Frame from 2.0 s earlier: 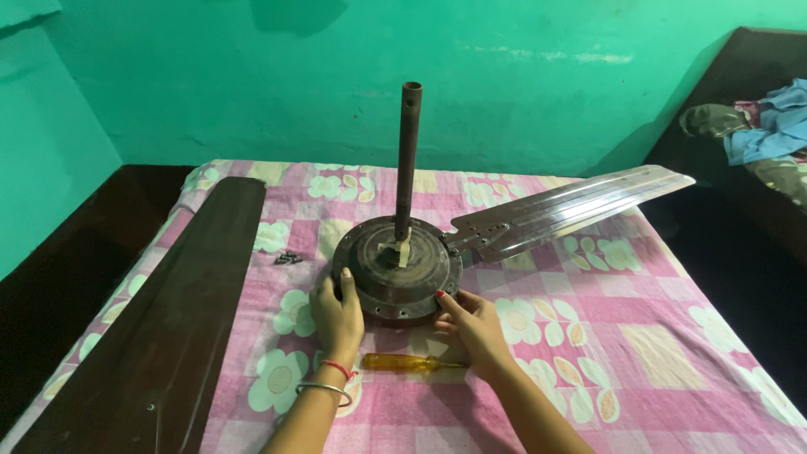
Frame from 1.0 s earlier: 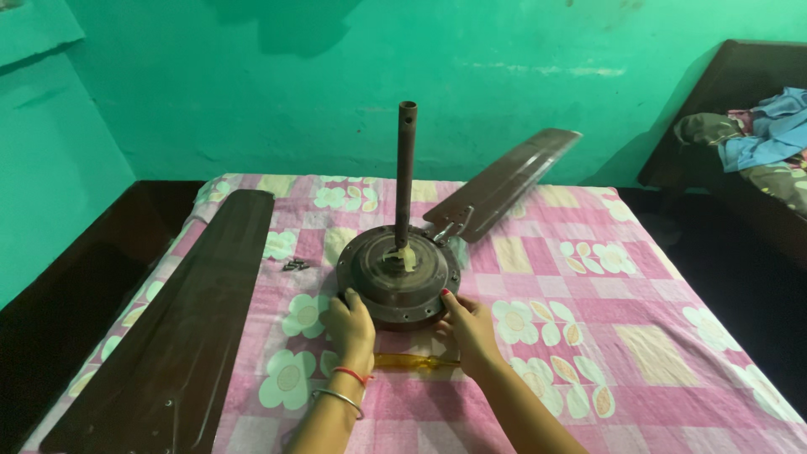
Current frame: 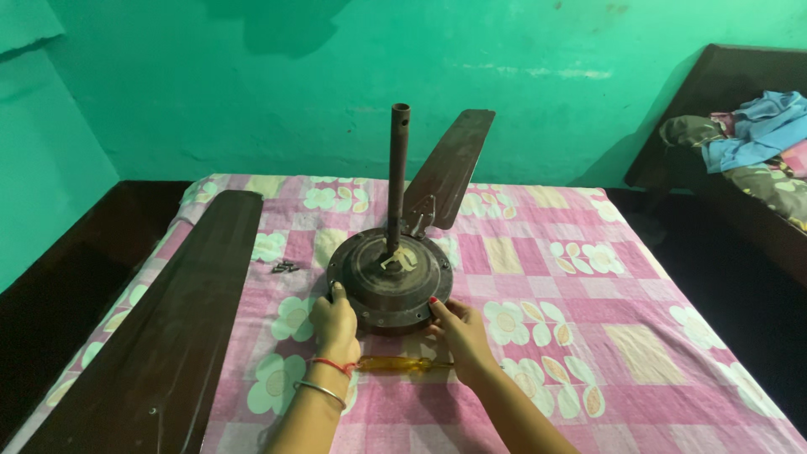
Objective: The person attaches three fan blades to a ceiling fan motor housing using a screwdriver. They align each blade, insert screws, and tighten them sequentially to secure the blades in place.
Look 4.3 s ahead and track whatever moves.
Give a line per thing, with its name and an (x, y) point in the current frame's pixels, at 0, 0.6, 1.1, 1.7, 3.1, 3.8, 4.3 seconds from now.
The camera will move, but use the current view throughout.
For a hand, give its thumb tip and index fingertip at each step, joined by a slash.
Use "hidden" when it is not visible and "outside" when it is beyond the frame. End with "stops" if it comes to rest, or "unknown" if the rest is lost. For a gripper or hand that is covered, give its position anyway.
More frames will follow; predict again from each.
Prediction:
brown metal fan blade: (180, 338) (180, 338) (180, 338) (180, 338) (182, 311) (181, 306) (160, 293)
left hand: (336, 282)/(343, 298) (333, 281)/(342, 295) (332, 277)/(340, 294) (334, 280)/(350, 298) (234, 341)/(179, 310) (224, 335)/(169, 314) (214, 341)/(123, 312)
right hand: (434, 301)/(426, 304) (434, 301)/(425, 303) (438, 299)/(426, 300) (444, 298)/(432, 302) (268, 358)/(255, 325) (235, 362)/(216, 320) (248, 348)/(215, 322)

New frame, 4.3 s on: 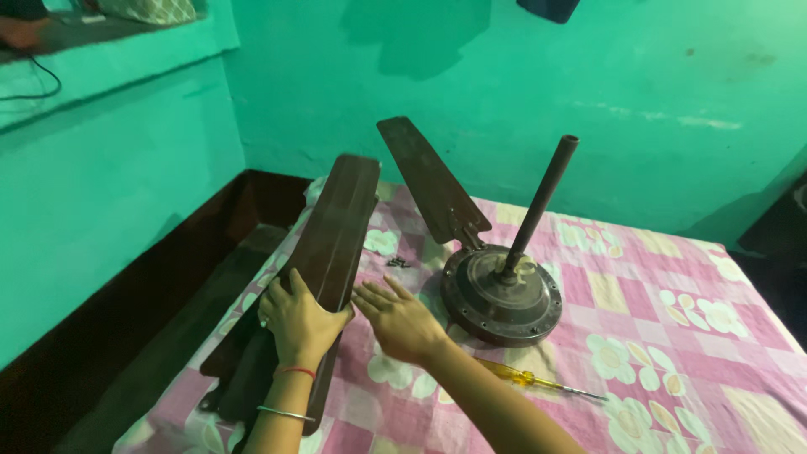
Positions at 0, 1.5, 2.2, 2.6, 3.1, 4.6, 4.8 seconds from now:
brown metal fan blade: (325, 259) (726, 277) (694, 328) (691, 329) stops
left hand: (351, 309)/(290, 269) (700, 347)/(720, 235) (635, 361)/(656, 273) (644, 357)/(650, 275) (649, 356)/(638, 282) (579, 240)/(591, 204) (487, 220)/(482, 182)
right hand: (378, 321)/(355, 292) (740, 334)/(752, 244) (732, 374)/(713, 279) (734, 371)/(702, 283) (733, 376)/(687, 291) (577, 281)/(595, 206) (522, 283)/(515, 226)

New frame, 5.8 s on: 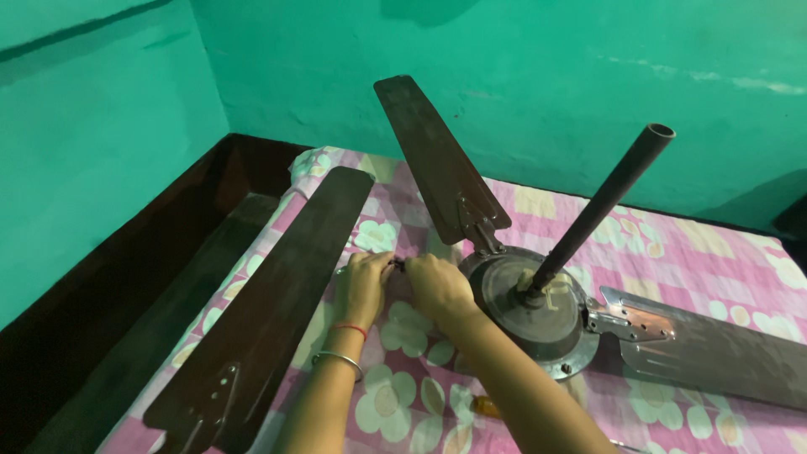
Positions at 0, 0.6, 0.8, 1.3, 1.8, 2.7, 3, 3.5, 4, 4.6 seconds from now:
yellow-handled screwdriver: (489, 409) (489, 409) (489, 409) (489, 409) (489, 409) (489, 409) (489, 409) (531, 416) (546, 363) (522, 326)
small dark screw: hidden (384, 269) (384, 272) (386, 277) (372, 327) (389, 336) stops
small dark screw: hidden (400, 264) (400, 263) (404, 263) (390, 274) (419, 348) (511, 371) (652, 342) (598, 311) (595, 313)
left hand: (390, 267)/(392, 253) (397, 272)/(390, 265) (399, 275)/(394, 268) (398, 284)/(395, 275) (392, 346)/(389, 336) (389, 320)/(384, 316) (488, 391)/(477, 383) (515, 436)/(528, 426) (585, 391)/(584, 342) (559, 340)/(545, 304)
right hand: (414, 291)/(416, 281) (422, 288)/(417, 280) (422, 286)/(418, 280) (408, 286)/(420, 281) (393, 279)/(392, 277) (430, 371)/(418, 346) (521, 388)/(515, 368) (652, 358)/(658, 339) (602, 314)/(601, 303) (603, 312)/(593, 300)

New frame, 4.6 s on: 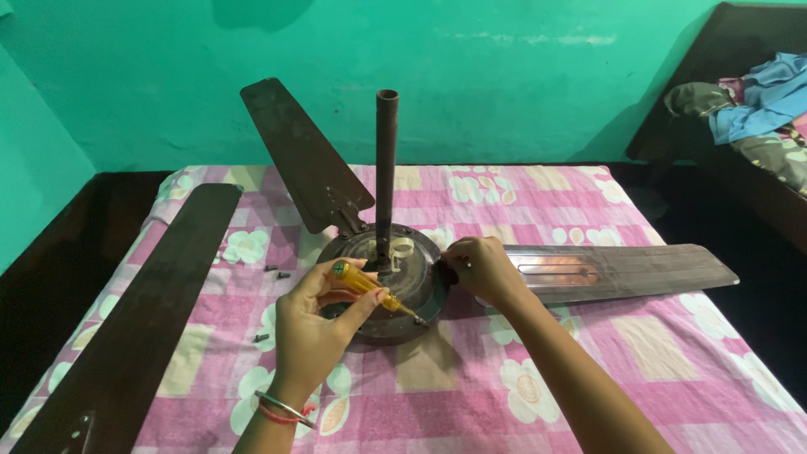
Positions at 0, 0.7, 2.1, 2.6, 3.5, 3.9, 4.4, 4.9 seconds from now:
yellow-handled screwdriver: (373, 291) (400, 229) (385, 207) (380, 206) (373, 199) (369, 203) (368, 206) (423, 184)
left hand: (378, 295)/(364, 266) (406, 234)/(390, 201) (395, 210)/(369, 177) (393, 210)/(367, 178) (387, 203)/(360, 172) (384, 207)/(357, 175) (381, 209)/(354, 178) (433, 184)/(399, 125)

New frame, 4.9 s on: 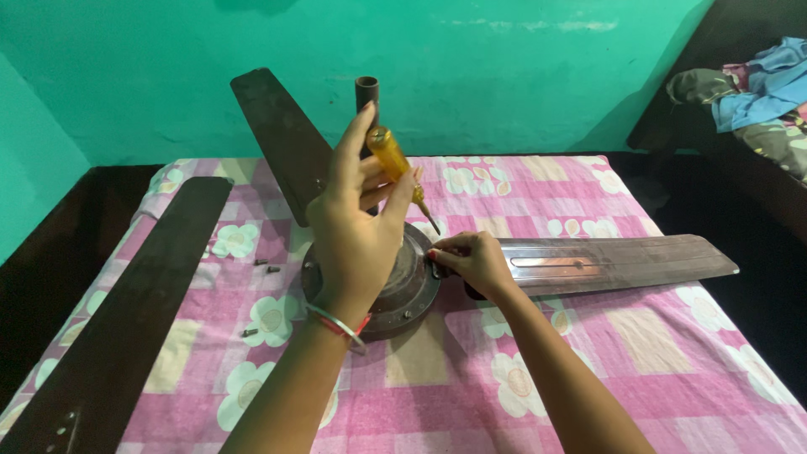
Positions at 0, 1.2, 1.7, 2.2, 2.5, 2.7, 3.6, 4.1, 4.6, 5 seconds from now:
brown metal fan blade: (590, 265) (590, 265) (590, 265) (590, 265) (590, 265) (590, 265) (585, 264) (634, 241) stops
yellow-handled screwdriver: (401, 174) (440, 173) (460, 161) (463, 155) (463, 154) (459, 150) (456, 148) (447, 148) (450, 152) (449, 146)
left hand: (409, 173)/(369, 113) (460, 170)/(443, 114) (468, 164)/(464, 111) (483, 155)/(469, 106) (481, 152)/(470, 113) (466, 139)/(470, 90) (464, 140)/(464, 89) (466, 143)/(459, 103) (476, 136)/(449, 99) (474, 138)/(459, 108)
right hand: (434, 253)/(435, 249) (433, 256)/(435, 255) (434, 256)/(439, 253) (434, 256)/(437, 250) (435, 256)/(438, 249) (434, 255)/(436, 248) (553, 267)/(551, 265) (560, 255)/(569, 248) stops

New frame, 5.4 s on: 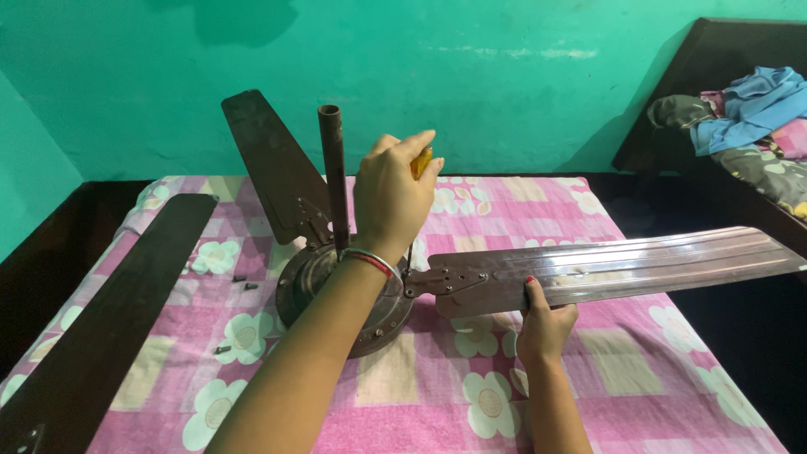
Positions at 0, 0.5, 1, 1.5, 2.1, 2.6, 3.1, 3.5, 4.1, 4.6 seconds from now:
left hand: (440, 161)/(430, 131) (443, 167)/(431, 137) (434, 160)/(429, 129) (432, 161)/(428, 133) (427, 161)/(429, 129) (437, 171)/(425, 146) (427, 164)/(426, 129) (431, 176)/(416, 143) (432, 178)/(421, 145) (434, 174)/(428, 125)

